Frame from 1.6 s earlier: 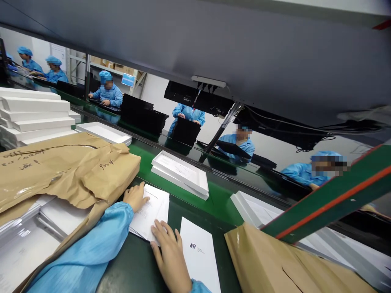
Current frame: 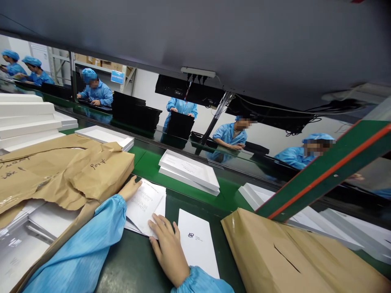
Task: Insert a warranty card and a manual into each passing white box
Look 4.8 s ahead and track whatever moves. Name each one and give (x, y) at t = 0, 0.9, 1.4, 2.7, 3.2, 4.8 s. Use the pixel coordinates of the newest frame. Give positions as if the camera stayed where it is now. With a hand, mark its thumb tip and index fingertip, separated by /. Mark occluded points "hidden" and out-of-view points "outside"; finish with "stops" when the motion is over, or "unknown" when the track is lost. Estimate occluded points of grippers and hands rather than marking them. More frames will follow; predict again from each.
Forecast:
white warranty card: (145, 205) (155, 187) (155, 187) (157, 189) (157, 189) (160, 187)
white manual booklet: (197, 243) (197, 243) (184, 235) (198, 248) (201, 247) hidden
left hand: (143, 182)/(139, 177) (151, 184)/(152, 180) (151, 185)/(152, 181) (153, 187)/(154, 183) (153, 187)/(154, 183) (161, 197)/(162, 191)
right hand: (154, 236)/(147, 223) (202, 256)/(208, 221) (187, 254)/(188, 223) (209, 266)/(206, 242) (217, 248)/(217, 242) unknown

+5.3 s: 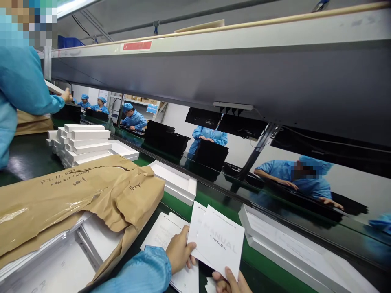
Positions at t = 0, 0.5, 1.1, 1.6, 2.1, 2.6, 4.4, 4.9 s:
white warranty card: (197, 225) (197, 225) (196, 222) (190, 181) (176, 179) (179, 181) hidden hidden
white manual booklet: hidden (217, 241) (221, 240) (224, 252) (225, 241) (227, 232) hidden hidden
left hand: (194, 243)/(196, 236) (194, 243)/(196, 237) (188, 228)/(188, 224) (183, 183)/(184, 184) (173, 173)/(170, 173) (172, 174)/(169, 172) (177, 208)/(179, 208) (172, 246)/(166, 214)

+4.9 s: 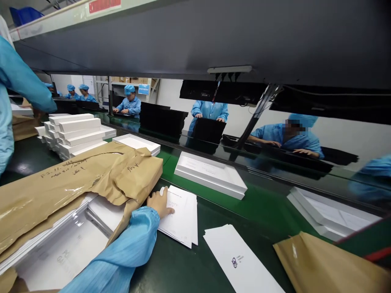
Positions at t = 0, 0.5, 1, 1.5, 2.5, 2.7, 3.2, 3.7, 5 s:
white warranty card: (177, 213) (177, 213) (176, 210) (177, 212) (182, 209) (182, 209) (182, 210) (187, 203) (192, 194)
white manual booklet: (239, 262) (239, 262) (239, 262) (239, 262) (237, 268) (236, 268) (236, 267) (236, 223) (211, 210)
left hand: (174, 211)/(166, 188) (186, 215)/(185, 202) (187, 212)/(181, 195) (184, 207)/(179, 189) (180, 195)/(177, 196) (179, 195)/(177, 196) (180, 196)/(177, 197) (180, 192)/(180, 190) (190, 207)/(189, 202)

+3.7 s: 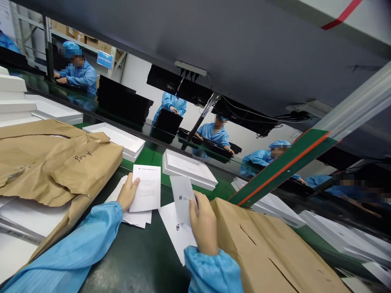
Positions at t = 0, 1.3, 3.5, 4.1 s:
white warranty card: (146, 188) (151, 179) (138, 143) (143, 144)
white manual booklet: (183, 199) (166, 191) hidden (156, 150)
left hand: (140, 179)/(140, 176) (148, 190)/(148, 186) (127, 133)/(126, 131) (139, 137)/(141, 139)
right hand: (191, 201)/(185, 193) (173, 201)/(170, 198) unknown

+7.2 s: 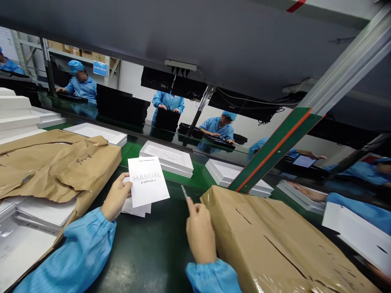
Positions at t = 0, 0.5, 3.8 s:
white manual booklet: (148, 181) (161, 201) (149, 152)
white manual booklet: (185, 194) (178, 226) (178, 226)
white warranty card: (133, 208) (133, 208) (108, 135)
left hand: (136, 183)/(137, 174) (145, 198)/(150, 190) (103, 130)/(100, 128)
right hand: (193, 218)/(186, 199) (174, 208)/(169, 206) (151, 151)/(151, 152)

